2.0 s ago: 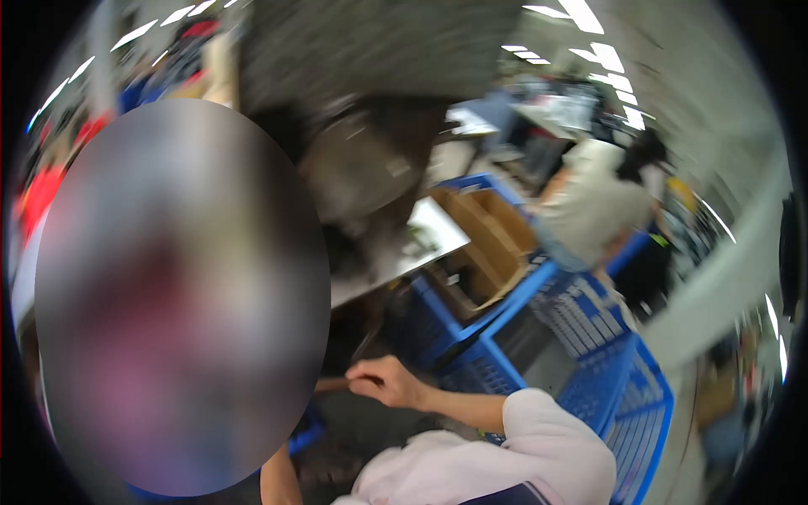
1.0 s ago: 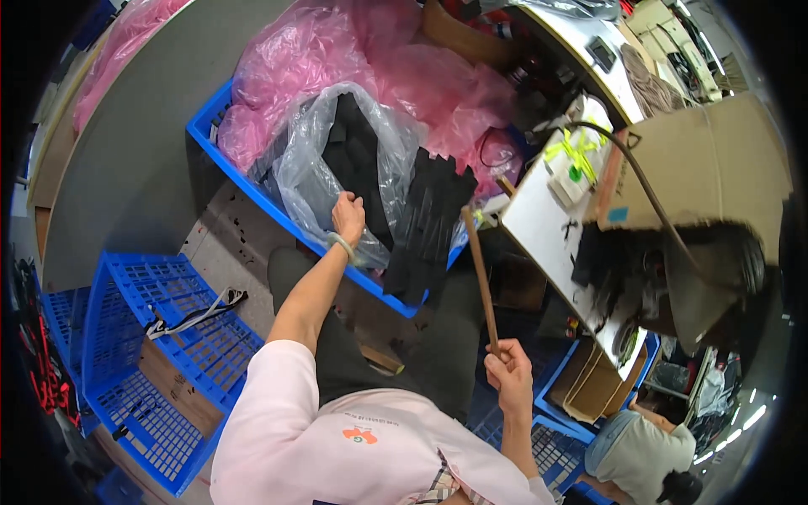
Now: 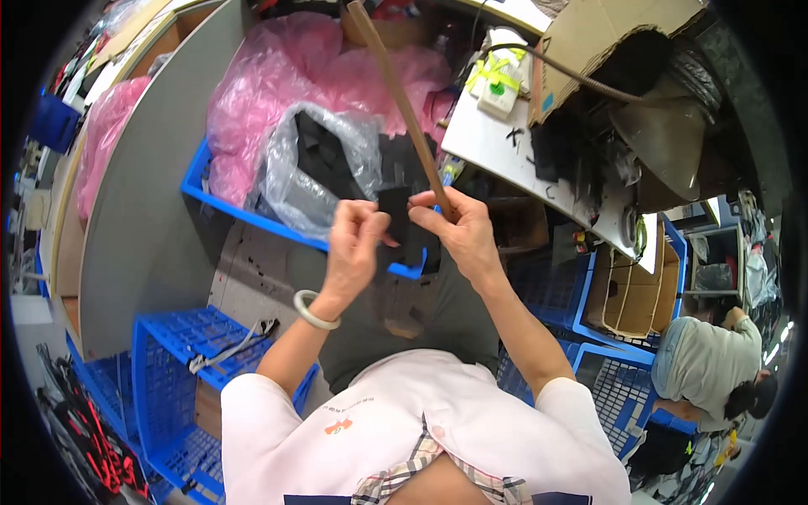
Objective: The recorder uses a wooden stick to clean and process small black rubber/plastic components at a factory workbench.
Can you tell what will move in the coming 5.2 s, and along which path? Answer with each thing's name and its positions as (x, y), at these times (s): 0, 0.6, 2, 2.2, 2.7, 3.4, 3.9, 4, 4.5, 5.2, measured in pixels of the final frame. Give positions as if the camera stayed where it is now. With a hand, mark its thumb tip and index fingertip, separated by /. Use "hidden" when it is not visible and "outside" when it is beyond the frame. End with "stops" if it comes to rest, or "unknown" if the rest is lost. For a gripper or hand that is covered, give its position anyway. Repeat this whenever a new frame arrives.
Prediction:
wooden stick: (405, 111) (509, 191) (572, 175) (500, 260) (657, 243) (668, 320) (666, 315) (665, 308) (642, 360) (637, 271)
black fabric strap: (395, 221) (496, 283) (521, 156) (558, 185) (582, 262) (598, 314) (608, 314) (605, 319) (608, 348) (609, 342)
left hand: (382, 215)/(376, 217) (497, 244)/(490, 254) (496, 142)/(507, 163) (533, 177)/(531, 182) (578, 254)/(579, 254) (589, 298)/(594, 305) (602, 306)/(600, 303) (601, 310)/(599, 309) (585, 331)/(582, 338) (608, 351)/(628, 335)
right hand: (424, 217)/(428, 210) (508, 251)/(513, 245) (530, 167)/(538, 166) (543, 244)/(554, 244) (588, 296)/(603, 279) (612, 336)/(621, 317) (614, 343)/(627, 330) (615, 345)/(625, 334) (614, 374)/(617, 368) (619, 347)/(626, 347)

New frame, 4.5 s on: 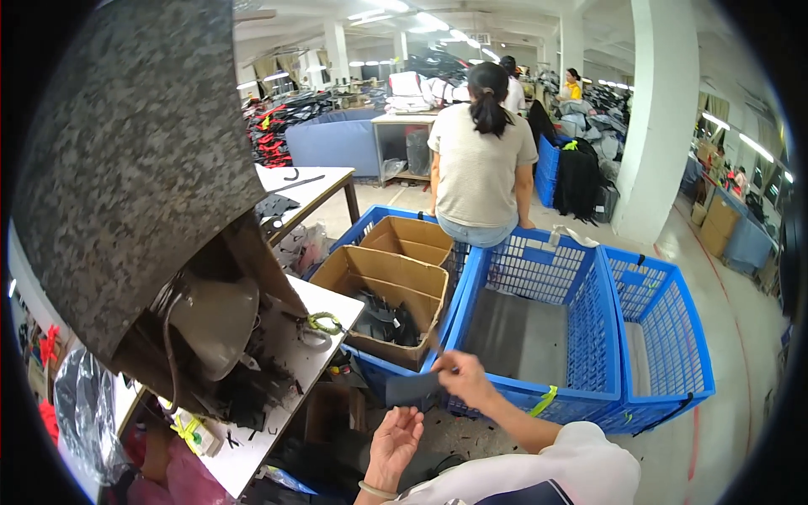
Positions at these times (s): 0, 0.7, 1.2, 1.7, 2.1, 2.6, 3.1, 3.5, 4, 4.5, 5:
wooden stick: (432, 338) (324, 378) (332, 371) (342, 345) (431, 331) (383, 324) (418, 336) (457, 318) (397, 312) (413, 319) (419, 324)
black fabric strap: (412, 389) (395, 401) (398, 403) (403, 399) (409, 400) (388, 361) (392, 381) (414, 381) (399, 384) (390, 395) (397, 393)
left hand: (395, 410)/(404, 409) (407, 398)/(392, 377) (397, 401)/(396, 396) (402, 395)/(399, 389) (400, 391)/(402, 386) (393, 381)/(396, 380) (381, 392)/(388, 388) (404, 385)/(408, 393) (392, 385)/(395, 402) (378, 387)/(383, 396) (383, 383)/(388, 394)
right hand: (442, 375)/(437, 371) (403, 387)/(404, 380) (403, 394)/(402, 386) (412, 386)/(412, 379) (414, 391)/(420, 393) (407, 377)/(407, 368) (398, 386)/(402, 370) (426, 382)/(421, 372) (405, 385)/(397, 371) (397, 398)/(385, 377) (409, 396)/(393, 377)

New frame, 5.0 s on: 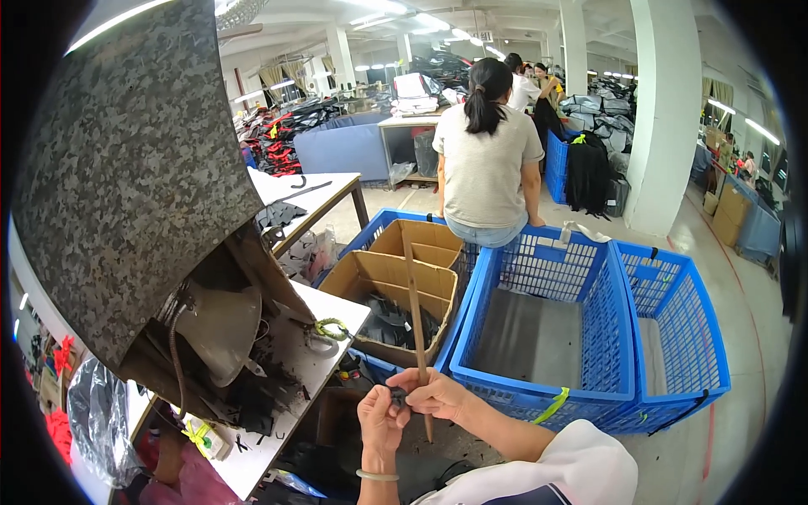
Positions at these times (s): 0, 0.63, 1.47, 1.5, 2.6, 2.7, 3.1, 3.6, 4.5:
wooden stick: (418, 328) (416, 304) (352, 325) (361, 327) (325, 403) (326, 405) (330, 390) (331, 375) outside
black fabric strap: (398, 398) (401, 386) (360, 401) (364, 405) (363, 456) (364, 458) (363, 456) (374, 477) outside
left hand: (383, 388)/(389, 399) (395, 385)/(400, 384) (362, 417)/(365, 402) (364, 420)/(365, 404) (372, 475)/(363, 455) (370, 477)/(359, 456) (369, 482)/(356, 460) (377, 485)/(366, 464) (308, 493)/(312, 484)
right hand: (410, 400)/(393, 382) (405, 382)/(400, 370) (371, 389)/(372, 377) (372, 391)/(373, 381) (371, 444)/(370, 434) (372, 445)/(372, 436) (371, 448)/(372, 438) (373, 456)/(375, 444) outside/(371, 501)

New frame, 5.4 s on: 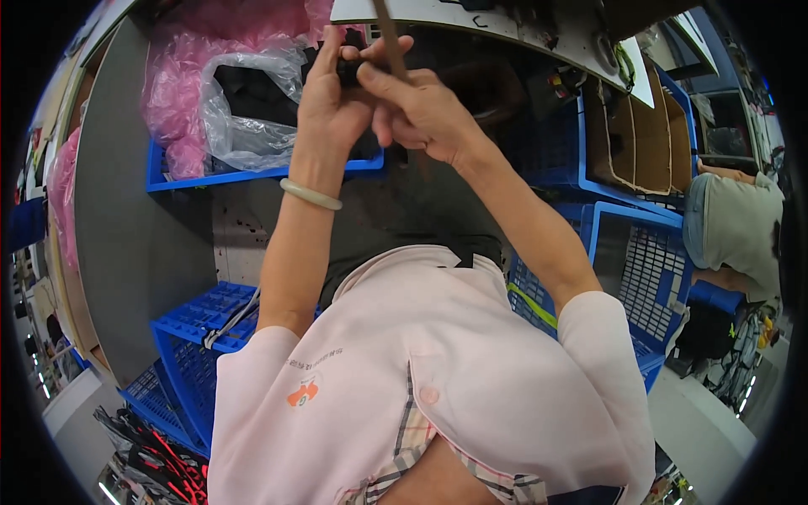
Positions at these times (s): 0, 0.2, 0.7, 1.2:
wooden stick: (393, 50) (436, 22) (358, 21) outside
black fabric strap: (350, 71) (363, 82) (348, 93) (316, 73)
left hand: (327, 32)/(357, 52) (339, 45)/(366, 62) (318, 48)/(351, 59) (291, 38)/(307, 61)
right hand: (373, 74)/(359, 89) (390, 80)/(375, 93) (358, 103)/(363, 125) (332, 74)/(331, 68)

